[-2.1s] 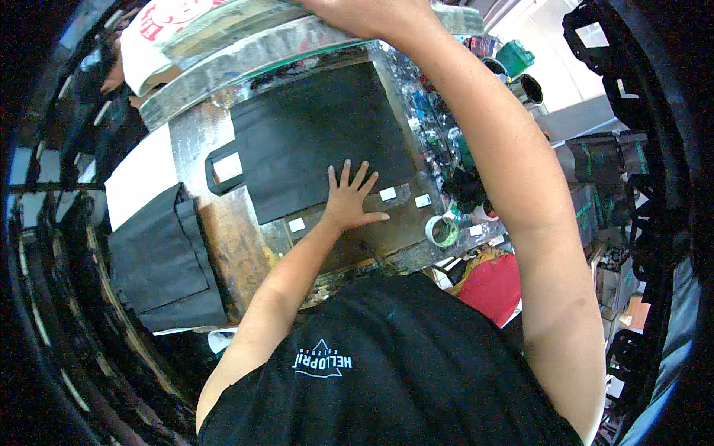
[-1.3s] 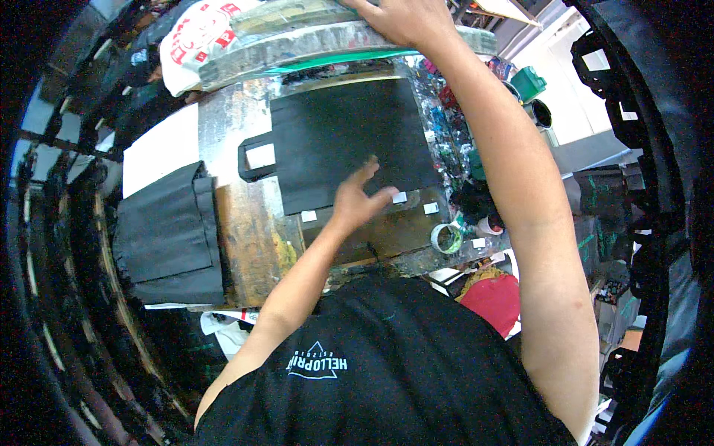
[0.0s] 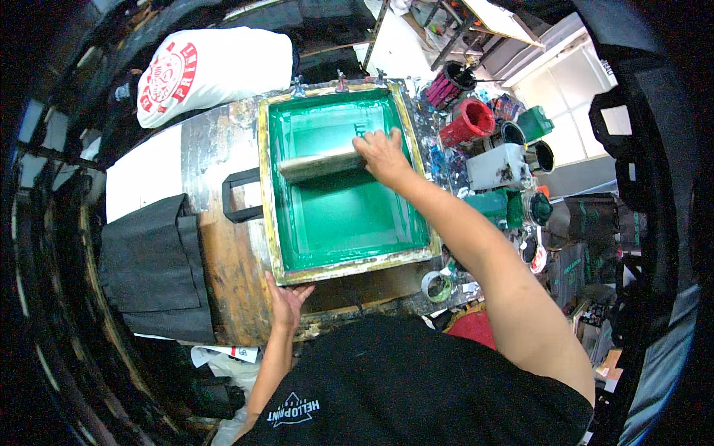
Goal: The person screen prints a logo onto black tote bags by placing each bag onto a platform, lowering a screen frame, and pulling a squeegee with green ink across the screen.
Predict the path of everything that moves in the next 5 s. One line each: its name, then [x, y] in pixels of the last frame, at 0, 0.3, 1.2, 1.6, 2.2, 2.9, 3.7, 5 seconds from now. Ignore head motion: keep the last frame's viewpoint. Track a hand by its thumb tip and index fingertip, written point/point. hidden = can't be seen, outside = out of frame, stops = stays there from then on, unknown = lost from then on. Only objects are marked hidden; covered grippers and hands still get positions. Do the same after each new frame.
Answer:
wooden screen frame with green mesh: [346, 178] [345, 184] [347, 179] [347, 179] [347, 179] [342, 182] [352, 168] [332, 85]
wooden squeegee: [329, 165] [321, 115] [326, 110] [330, 143] [346, 227] [346, 255] [332, 157] [302, 56]
black tote bag: [242, 196] [242, 196] [242, 196] [242, 196] [242, 196] [242, 196] [242, 196] [206, 196]
left hand: [264, 274]/[281, 264] [266, 272]/[286, 268] [315, 119]/[287, 113] [314, 155]/[289, 148] [334, 243]/[307, 234] [304, 281]/[276, 254] [256, 219]/[219, 193] [138, 257]/[124, 258]
right hand: [369, 163]/[357, 142] [356, 115]/[344, 96] [356, 115]/[356, 103] [361, 147]/[361, 133] [380, 233]/[381, 221] [384, 262]/[377, 245] [364, 170]/[391, 137] [363, 54]/[393, 20]

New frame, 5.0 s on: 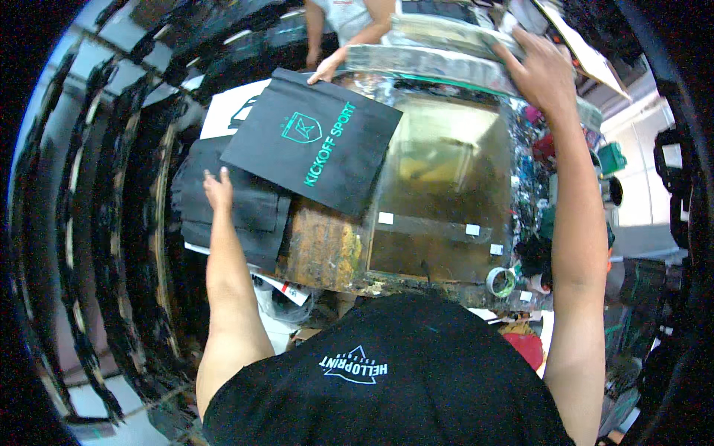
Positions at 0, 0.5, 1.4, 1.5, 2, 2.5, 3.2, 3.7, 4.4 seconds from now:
wooden screen frame with green mesh: [463, 69] [461, 75] [456, 72] [446, 71] [467, 77] [476, 88] [467, 89] [451, 161] [447, 161]
wooden squeegee: [452, 36] [472, 45] [468, 44] [456, 41] [462, 42] [456, 47] [443, 48] [443, 174] [434, 150]
black tote bag: [312, 139] [296, 96] hidden hidden hidden hidden hidden hidden hidden
black tote bag: [240, 206] [238, 189] [240, 188] [231, 197] [345, 163] [434, 160] [349, 142] stops
left hand: [226, 169]/[209, 167] [276, 220]/[257, 204] [239, 203]/[241, 204] [231, 201]/[234, 202] [402, 204]/[394, 185] [475, 252]/[476, 207] [480, 232]/[473, 197] [345, 207]/[380, 213] [354, 214]/[377, 223]
right hand: [498, 46]/[518, 31] [514, 55]/[528, 39] [504, 55]/[523, 41] [502, 54]/[520, 41] [498, 53]/[519, 38] [487, 37]/[519, 51] [495, 35]/[524, 49] [476, 194]/[477, 166] [467, 152]/[460, 141]

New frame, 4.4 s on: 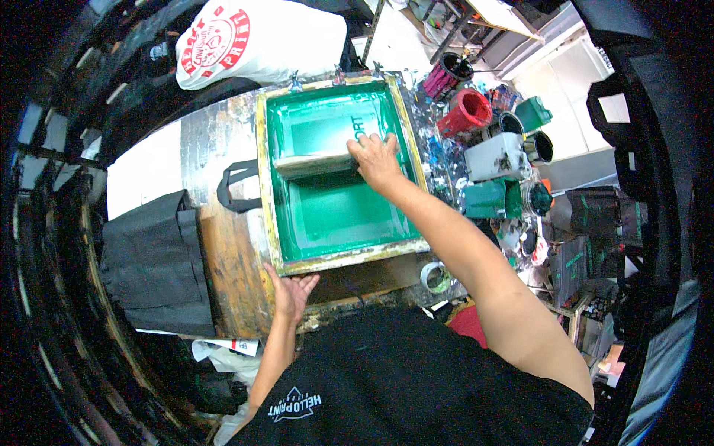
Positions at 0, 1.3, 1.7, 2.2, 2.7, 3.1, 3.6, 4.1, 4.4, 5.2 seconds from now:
wooden screen frame with green mesh: [344, 171] [344, 169] [344, 169] [344, 169] [343, 173] [342, 174] [344, 144] [338, 92] [333, 75] [341, 81]
wooden squeegee: [326, 165] [323, 103] [334, 145] [348, 240] [343, 247] [340, 244] [314, 124] [291, 55] [289, 35] [328, 47]
black tote bag: [238, 186] [238, 186] [238, 186] [238, 186] [238, 186] [238, 186] [238, 186] [341, 174] [305, 186] [80, 331]
left hand: [263, 264]/[293, 256] [317, 111]/[288, 106] [325, 157]/[295, 155] [342, 250]/[314, 243] [301, 271]/[271, 246] [296, 272]/[270, 247] [259, 198]/[212, 173] [285, 227]/[264, 214] [208, 207]/[194, 189] [199, 282]/[174, 273]
right hand: [362, 156]/[352, 146] [352, 108]/[351, 95] [366, 145]/[361, 137] [384, 236]/[380, 226] [379, 252]/[367, 239] [379, 248]/[367, 232] [356, 131]/[391, 100] [333, 29]/[397, 40] [332, 7]/[391, 23] [384, 46]/[407, 23]

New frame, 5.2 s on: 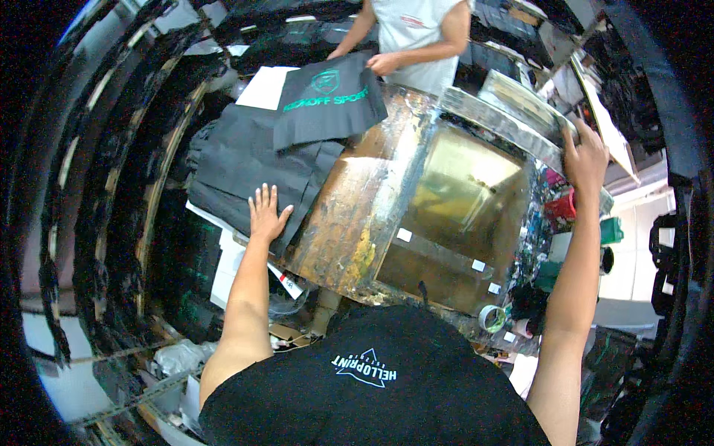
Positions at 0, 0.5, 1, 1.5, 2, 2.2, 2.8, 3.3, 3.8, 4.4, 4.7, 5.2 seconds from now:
wooden screen frame with green mesh: [513, 132] [503, 123] [515, 134] [538, 140] [529, 137] [509, 165] [472, 195] [468, 197] [458, 204] [476, 193] stops
wooden squeegee: [529, 106] [524, 100] [521, 103] [531, 96] [526, 100] [517, 129] [452, 230] [461, 181] [474, 136] [483, 133] [479, 144] [467, 190]
black tote bag: [262, 167] [254, 177] [375, 169] [458, 194] [458, 201] [395, 161] stops
left hand: [290, 208]/[272, 185] [266, 181]/[261, 179] [417, 240]/[411, 205] [469, 282]/[479, 241] [480, 276]/[482, 233] [423, 180]/[443, 158] [374, 216]/[395, 228] [375, 220]/[391, 233] [366, 224]/[384, 252] [475, 133]/[464, 112] [470, 141]/[453, 128] [456, 192]/[440, 178]
right hand: [561, 126]/[574, 120] [560, 122]/[571, 117] [554, 121]/[570, 118] [558, 97]/[567, 117] [562, 99]/[571, 114] [538, 152]/[557, 142] [476, 251]/[483, 227] [489, 201]/[491, 183] [498, 154]/[499, 134] [499, 151]/[497, 140] [495, 160]/[497, 153] [489, 207]/[488, 199]

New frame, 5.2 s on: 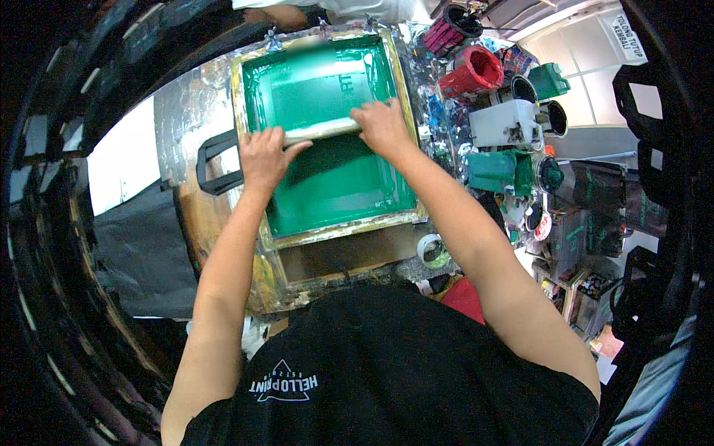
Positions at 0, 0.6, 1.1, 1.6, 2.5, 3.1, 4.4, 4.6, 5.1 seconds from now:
wooden screen frame with green mesh: [329, 136] [329, 136] [329, 136] [333, 124] [326, 45] [326, 49] [340, 32] [335, 30] [324, 35]
wooden squeegee: [321, 130] [337, 197] [327, 206] [323, 201] [261, 0] [262, 23] [275, 7] [269, 3] [256, 16]
black tote bag: [219, 163] [219, 163] [219, 163] [219, 163] [331, 137] [196, 200] [54, 260] [54, 260] hidden
left hand: [307, 145]/[278, 144] [323, 219]/[294, 197] [291, 237]/[264, 217] [286, 236]/[253, 213] [281, 207]/[242, 189] [125, 206]/[119, 190] [195, 290]/[169, 282] [194, 289]/[168, 281] [180, 281]/[169, 273]
right hand: [364, 129]/[356, 120] [378, 200]/[371, 181] [367, 211]/[359, 191] [362, 210]/[370, 182] outside [336, 7]/outside outside outside [326, 2]/outside

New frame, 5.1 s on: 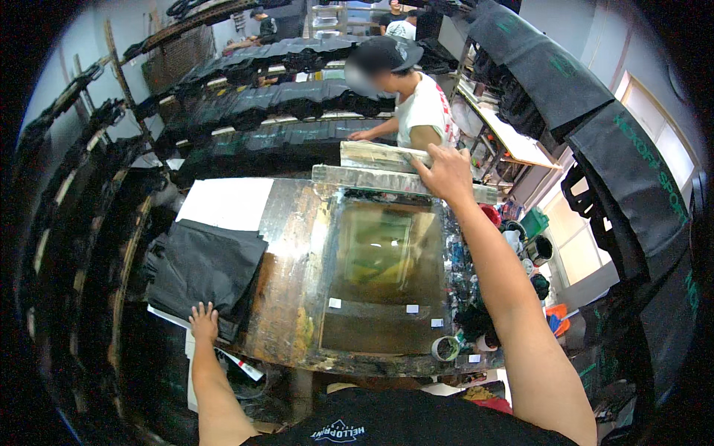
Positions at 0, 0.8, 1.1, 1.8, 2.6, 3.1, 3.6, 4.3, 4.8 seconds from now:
wooden screen frame with green mesh: [402, 183] [391, 184] [395, 184] [395, 187] [390, 214] [385, 251] stops
wooden squeegee: [386, 157] [380, 159] [382, 159] [384, 149] [383, 190] [369, 280] [384, 263] [374, 287] [372, 221]
black tote bag: [206, 273] [335, 257] [357, 259] [382, 269] [307, 241] stops
left hand: [216, 313]/[209, 304] [378, 294]/[357, 275] [382, 329]/[373, 294] [404, 332]/[398, 298] [314, 245]/[342, 241] [304, 292]/[324, 298] [306, 292]/[324, 301] [305, 288]/[326, 296] [307, 293]/[330, 306]
right hand: [412, 160]/[432, 158] [403, 161]/[425, 157] [404, 159]/[427, 155] [410, 140]/[434, 149] [404, 197]/[421, 181] [399, 288]/[398, 271] [411, 275]/[411, 252] [404, 287]/[399, 276] [398, 225]/[394, 210]

